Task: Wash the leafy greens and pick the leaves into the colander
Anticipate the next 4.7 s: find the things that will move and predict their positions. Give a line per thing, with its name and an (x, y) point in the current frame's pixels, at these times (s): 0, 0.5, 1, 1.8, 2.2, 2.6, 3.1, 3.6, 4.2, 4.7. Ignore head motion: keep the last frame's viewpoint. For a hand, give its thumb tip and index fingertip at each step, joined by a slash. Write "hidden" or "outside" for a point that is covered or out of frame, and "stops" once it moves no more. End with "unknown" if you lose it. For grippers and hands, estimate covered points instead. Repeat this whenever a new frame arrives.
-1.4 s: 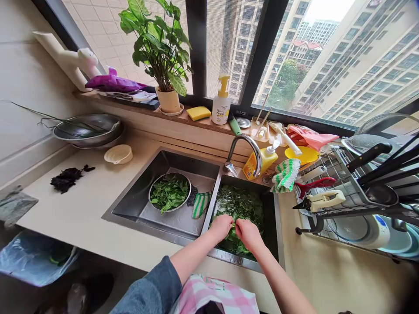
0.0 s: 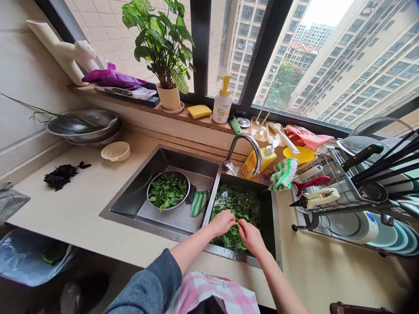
leafy green sprig: (235, 226) (231, 226) (230, 218) (223, 221) (224, 216) (226, 217) (230, 213) (216, 204) (137, 197) (165, 193)
left hand: (234, 224)/(233, 226) (229, 223)/(230, 226) (228, 221)/(229, 212) (222, 208)/(223, 213) (224, 208)/(226, 213) (228, 211)/(230, 215) (234, 215)/(230, 218) (215, 210)/(212, 217) (134, 181)/(138, 187) (167, 182)/(163, 178)
right hand: (239, 226)/(237, 229) (238, 219)/(236, 226) (239, 221)/(237, 218) (249, 216)/(248, 216) (229, 222)/(227, 222) (232, 221)/(227, 218) (234, 218)/(234, 223) (221, 205)/(221, 211) (172, 179)/(173, 181) (183, 189)/(181, 194)

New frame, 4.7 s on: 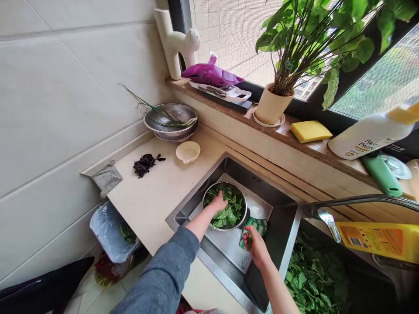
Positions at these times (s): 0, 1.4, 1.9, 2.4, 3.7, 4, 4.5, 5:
right hand: (250, 225)/(245, 228) (92, 262)/(98, 242) (294, 278)/(289, 270) unknown

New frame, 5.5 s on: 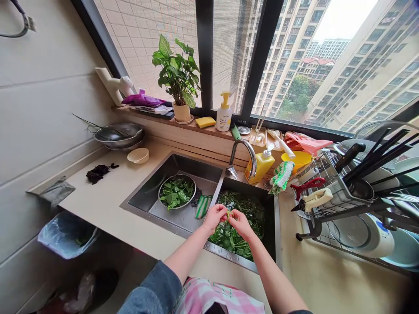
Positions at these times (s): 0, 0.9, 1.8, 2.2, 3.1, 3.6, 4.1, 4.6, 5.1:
left hand: (229, 208)/(226, 211) (229, 213)/(225, 211) (225, 211)/(221, 208) (228, 213)/(224, 213) (212, 231)/(211, 232) (208, 229)/(211, 228) (215, 233)/(217, 233) (221, 231)/(223, 232) (228, 218)/(228, 216)
right hand: (229, 219)/(232, 220) (229, 222)/(232, 221) (229, 213)/(226, 211) (232, 208)/(230, 213) (223, 231)/(224, 227) (224, 221)/(224, 222) (232, 221)/(233, 222) (232, 226)/(231, 227) (232, 219)/(232, 223)

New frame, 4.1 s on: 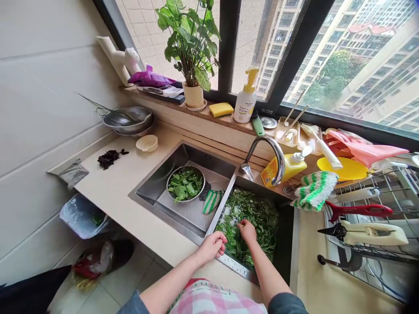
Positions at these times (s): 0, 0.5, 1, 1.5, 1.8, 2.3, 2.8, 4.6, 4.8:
leafy green sprig: hidden hidden (241, 230) (241, 218) (225, 226) (229, 218) (231, 226) (234, 243) (239, 254)
left hand: (222, 244)/(225, 243) (230, 242)/(231, 243) (238, 227)/(239, 225) (231, 218)/(232, 221) (222, 215)/(224, 212) (226, 220)/(223, 222) (233, 233)/(229, 227) (221, 236)/(224, 232) (229, 238)/(234, 236)
right hand: (241, 225)/(242, 226) (241, 230)/(239, 231) (243, 229)/(243, 233) (248, 216)/(245, 218) (231, 232)/(231, 232) (244, 222)/(244, 228) (231, 229)/(230, 232) (229, 231)/(233, 238) (234, 237)/(236, 247)

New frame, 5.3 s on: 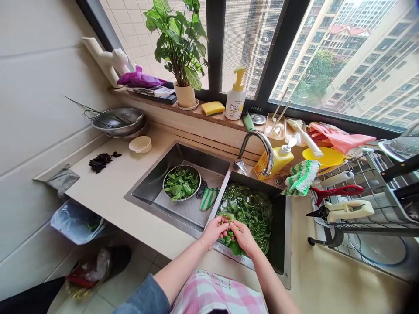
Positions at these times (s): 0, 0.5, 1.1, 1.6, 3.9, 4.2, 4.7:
leafy green sprig: (231, 237) (230, 230) (228, 231) (241, 230) hidden hidden hidden
left hand: (230, 224)/(227, 224) (227, 226)/(228, 228) (228, 228)/(229, 230) (230, 225)/(229, 227) (233, 235)/(238, 228) (231, 217)/(241, 210) (231, 234)/(237, 226)
right hand: (230, 223)/(226, 226) (231, 229)/(235, 237) (230, 230)/(228, 237) (243, 218)/(240, 226) (249, 232)/(252, 228) (250, 238)/(243, 226) (259, 223)/(259, 218)

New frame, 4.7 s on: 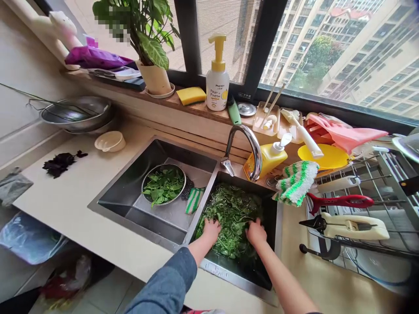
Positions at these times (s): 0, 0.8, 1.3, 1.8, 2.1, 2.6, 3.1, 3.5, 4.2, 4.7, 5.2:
leafy green sprig: hidden hidden hidden hidden hidden (231, 223) (231, 234) (233, 232) (215, 223) (223, 232) (226, 234)
pile of leafy greens: (232, 222) (234, 221) (230, 226) (230, 229) (232, 225) (228, 237) stops
left hand: (217, 241)/(225, 230) (219, 252)/(227, 235) (218, 254)/(222, 240) (209, 254)/(216, 241) (212, 246)/(216, 238) (218, 233)/(222, 228) (226, 235)/(226, 240) (225, 236)/(226, 226) (219, 227)/(217, 216) (218, 235)/(224, 216) (221, 228)/(218, 225)
right hand: (248, 227)/(249, 221) (219, 205)/(221, 194) (227, 203)/(227, 199) (234, 214)/(233, 213) (219, 215)/(217, 209) (233, 216)/(231, 213) (237, 243)/(236, 236) (241, 234)/(234, 229) (227, 233)/(226, 229) (234, 229)/(230, 231) (233, 228)/(237, 225)

